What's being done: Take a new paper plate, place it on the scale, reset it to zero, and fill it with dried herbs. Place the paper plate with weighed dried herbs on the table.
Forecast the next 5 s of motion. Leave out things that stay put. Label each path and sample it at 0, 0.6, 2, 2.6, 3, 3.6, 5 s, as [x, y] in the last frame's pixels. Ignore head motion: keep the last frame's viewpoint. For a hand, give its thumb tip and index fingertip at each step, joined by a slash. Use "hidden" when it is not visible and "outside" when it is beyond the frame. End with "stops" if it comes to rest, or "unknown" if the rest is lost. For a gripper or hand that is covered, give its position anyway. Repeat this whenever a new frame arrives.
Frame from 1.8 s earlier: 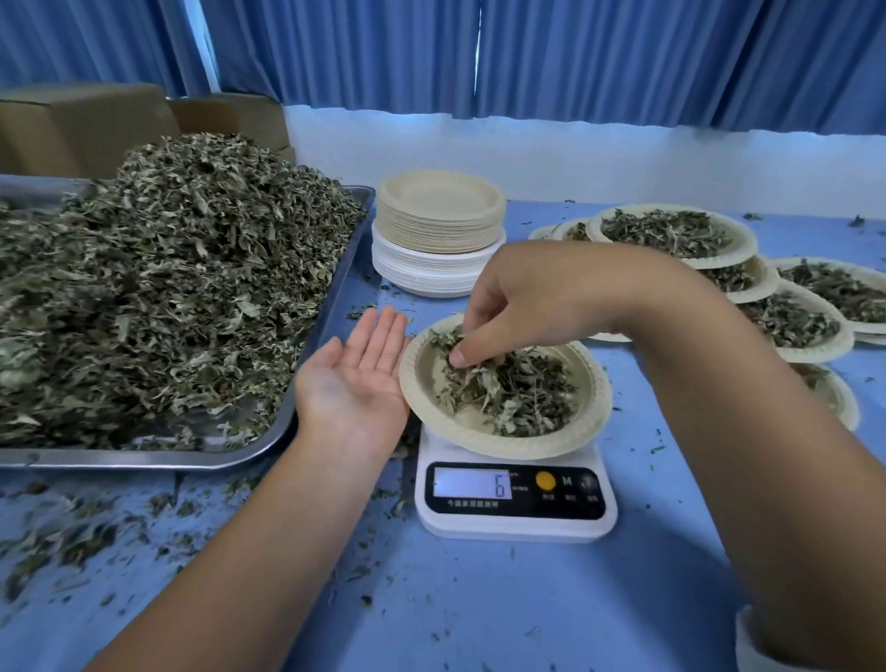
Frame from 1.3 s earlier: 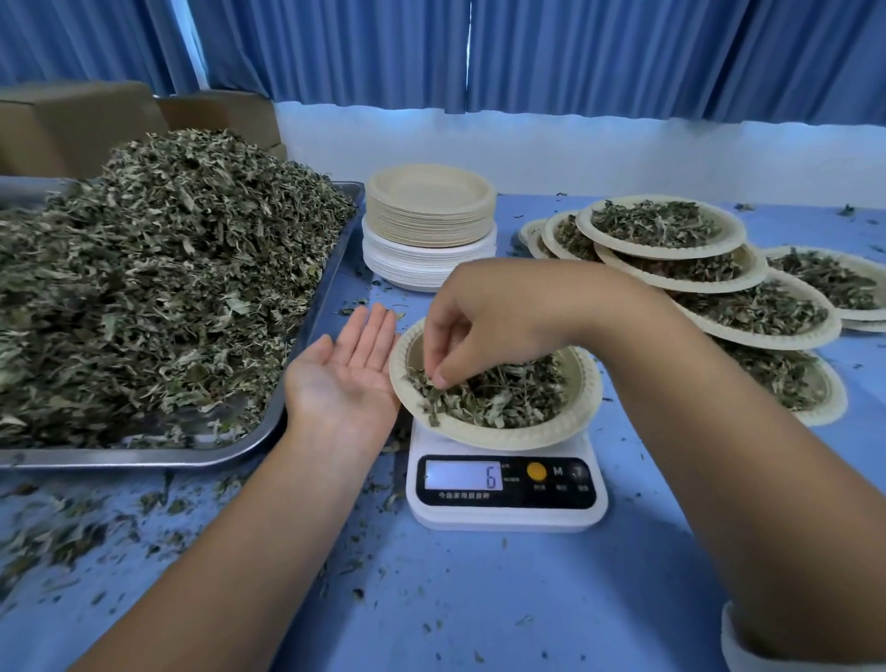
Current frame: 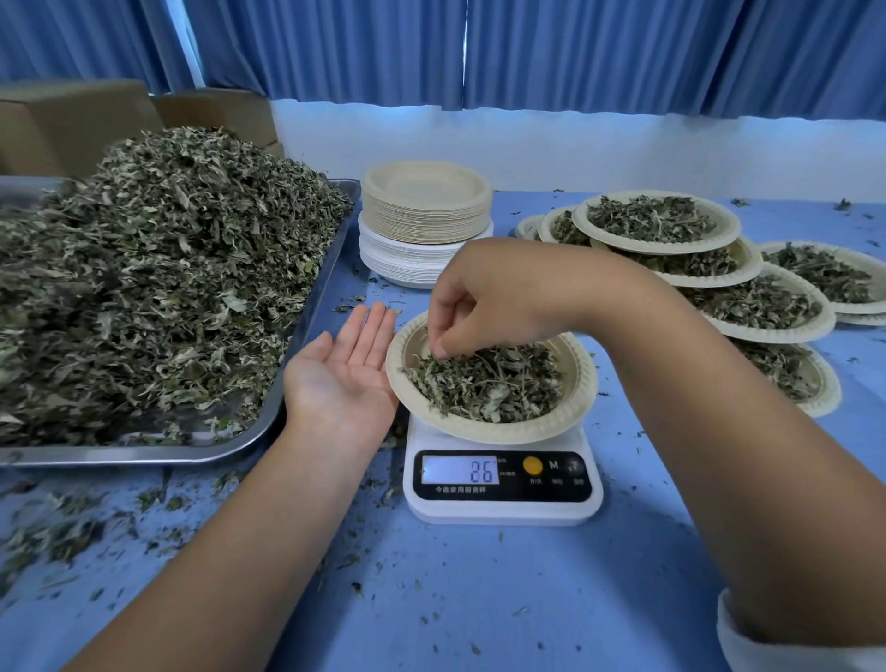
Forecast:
paper plate of dried herbs: [491, 377] [491, 377] [492, 371] [523, 350] [713, 334] outside outside
left hand: [340, 329]/[383, 305] [340, 329]/[384, 305] [384, 318]/[407, 302] [415, 308]/[441, 265] [573, 321]/[591, 270] [831, 337]/[818, 286] outside
right hand: [429, 344]/[430, 352] [423, 388]/[427, 392] [535, 316]/[545, 312] [574, 303]/[550, 312] [716, 279]/[679, 281] outside/[882, 295] outside

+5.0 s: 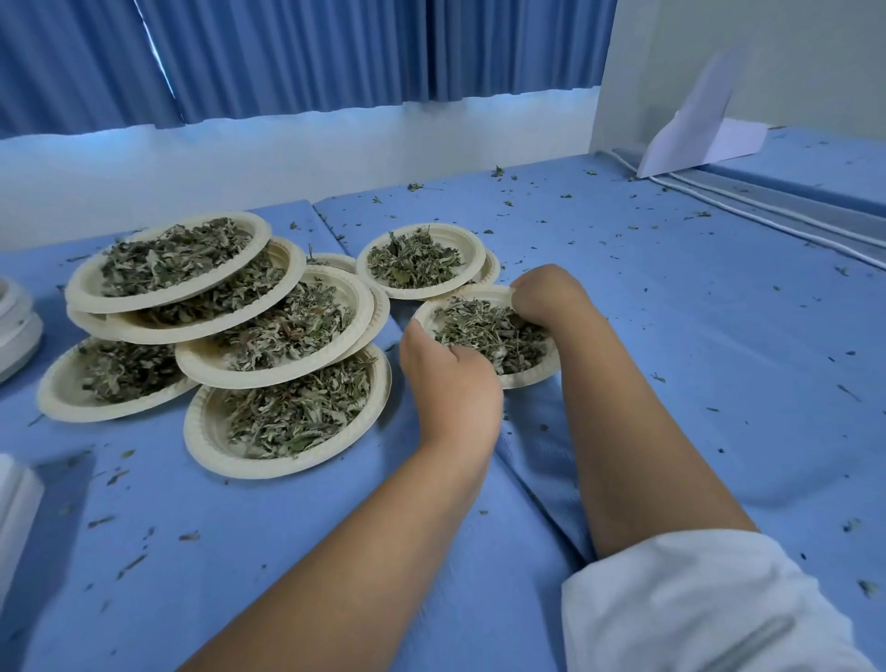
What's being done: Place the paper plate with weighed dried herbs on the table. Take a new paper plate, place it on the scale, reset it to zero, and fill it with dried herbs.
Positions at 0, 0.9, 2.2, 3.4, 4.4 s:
paper plate of dried herbs: [485, 335] [471, 337] [368, 379] stops
left hand: [448, 356]/[442, 308] [450, 338]/[433, 281] outside outside outside
right hand: [533, 305]/[514, 311] [479, 271]/[494, 271] outside outside outside

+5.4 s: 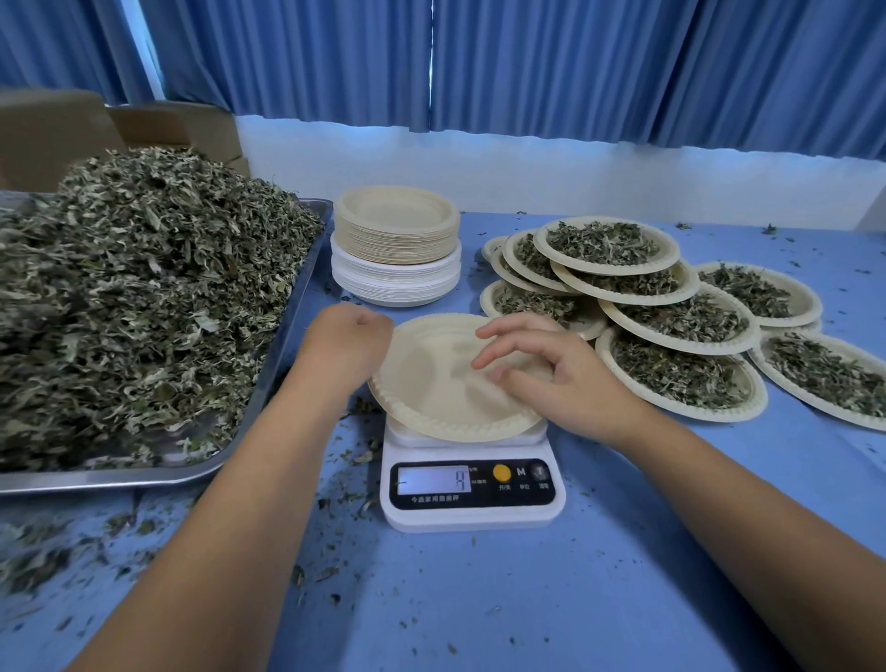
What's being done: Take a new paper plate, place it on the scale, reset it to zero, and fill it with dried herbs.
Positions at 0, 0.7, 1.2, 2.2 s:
left hand: [379, 323]/[384, 332] [372, 321]/[379, 321] [361, 309]/[361, 311] [342, 299]/[366, 303]
right hand: [491, 374]/[475, 371] [503, 341]/[495, 323] [504, 334]/[495, 340] [545, 431]/[539, 473]

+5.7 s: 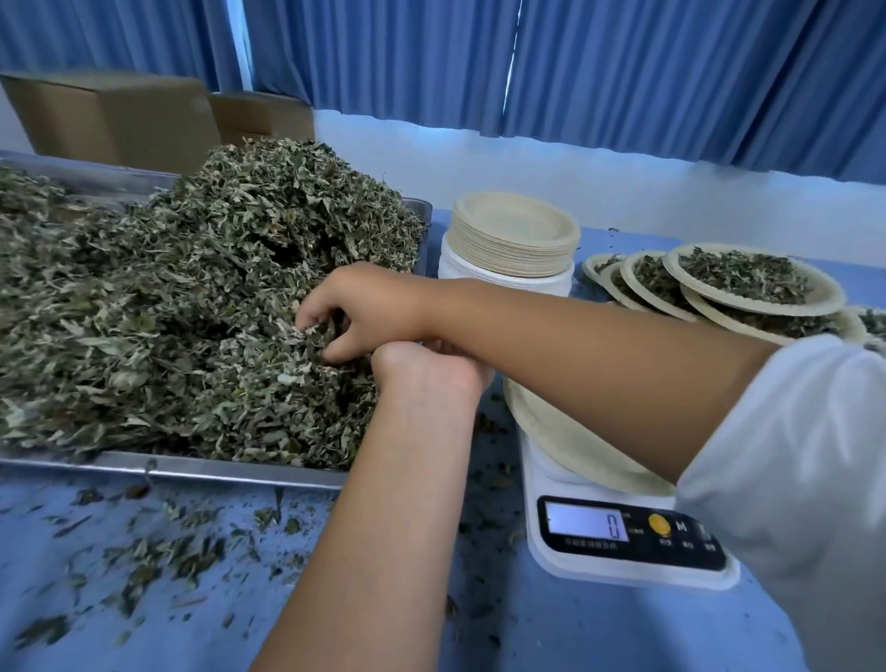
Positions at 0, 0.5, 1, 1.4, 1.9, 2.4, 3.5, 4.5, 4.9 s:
clump of dried herbs: [310, 339] [317, 262] [478, 219] [579, 270] [571, 385] [582, 402] stops
clump of dried herbs: hidden hidden hidden hidden hidden hidden hidden [329, 304] [336, 284]
right hand: [321, 347]/[293, 318] [330, 281]/[327, 267] [491, 241]/[491, 227] [616, 290]/[605, 255] [589, 392]/[576, 363] [583, 352]/[585, 352] [417, 311]/[401, 307] [344, 304]/[325, 291] [350, 298]/[341, 288]

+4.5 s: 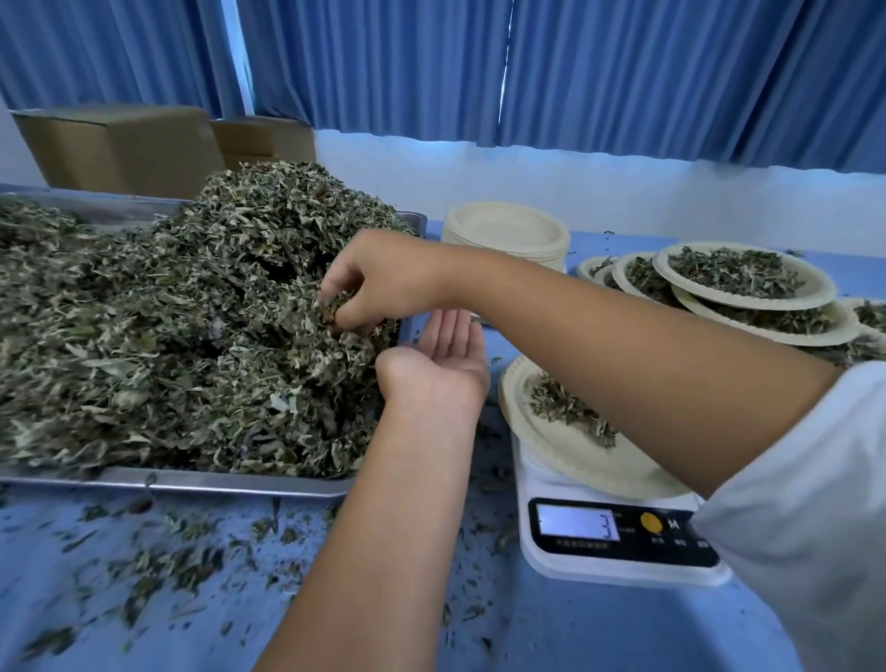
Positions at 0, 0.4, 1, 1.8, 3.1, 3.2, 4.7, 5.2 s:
clump of dried herbs: [321, 319] [327, 299] [460, 249] [597, 390] hidden hidden hidden hidden
clump of dried herbs: hidden hidden hidden hidden hidden hidden [315, 315] [391, 235]
right hand: [335, 318]/[317, 306] [341, 312]/[332, 303] [465, 278]/[452, 261] [591, 366]/[581, 343] [380, 321]/[372, 325] [350, 353]/[348, 348] [333, 312]/[329, 300] [408, 243]/[411, 226]

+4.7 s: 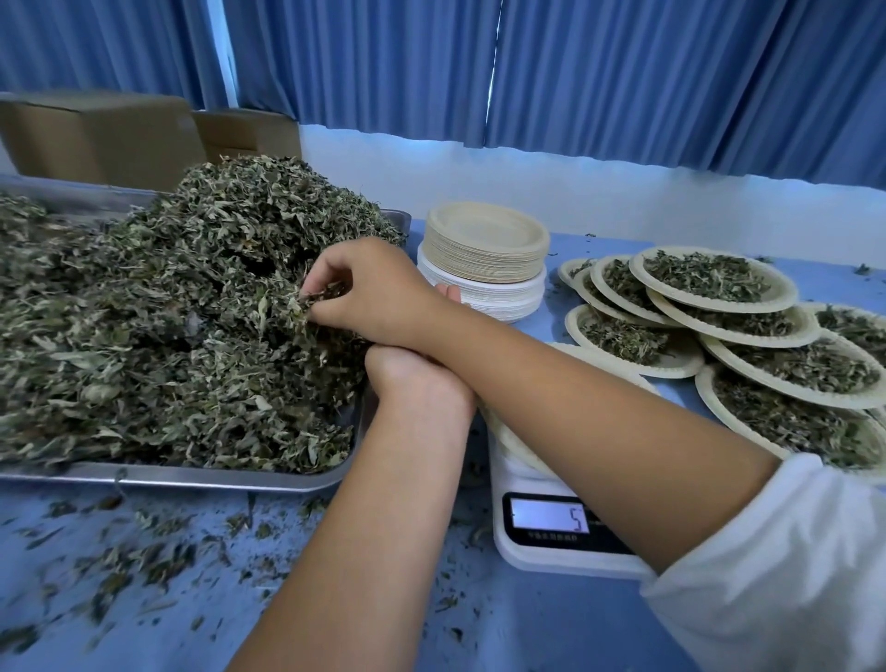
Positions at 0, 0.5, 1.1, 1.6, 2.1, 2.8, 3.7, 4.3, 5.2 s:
beige paper plate: [554, 416] [554, 416] [554, 416] [554, 416] [554, 416] [554, 416] [564, 418] [765, 487] outside
clump of dried herbs: [295, 310] [371, 232] [541, 308] [573, 384] [577, 387] [577, 387] hidden hidden hidden
right hand: [313, 307]/[309, 296] [389, 240]/[392, 223] [548, 312]/[542, 290] [566, 376]/[560, 361] [586, 361]/[577, 352] [555, 345]/[560, 342] [635, 392]/[653, 399] [775, 430]/[792, 429] outside

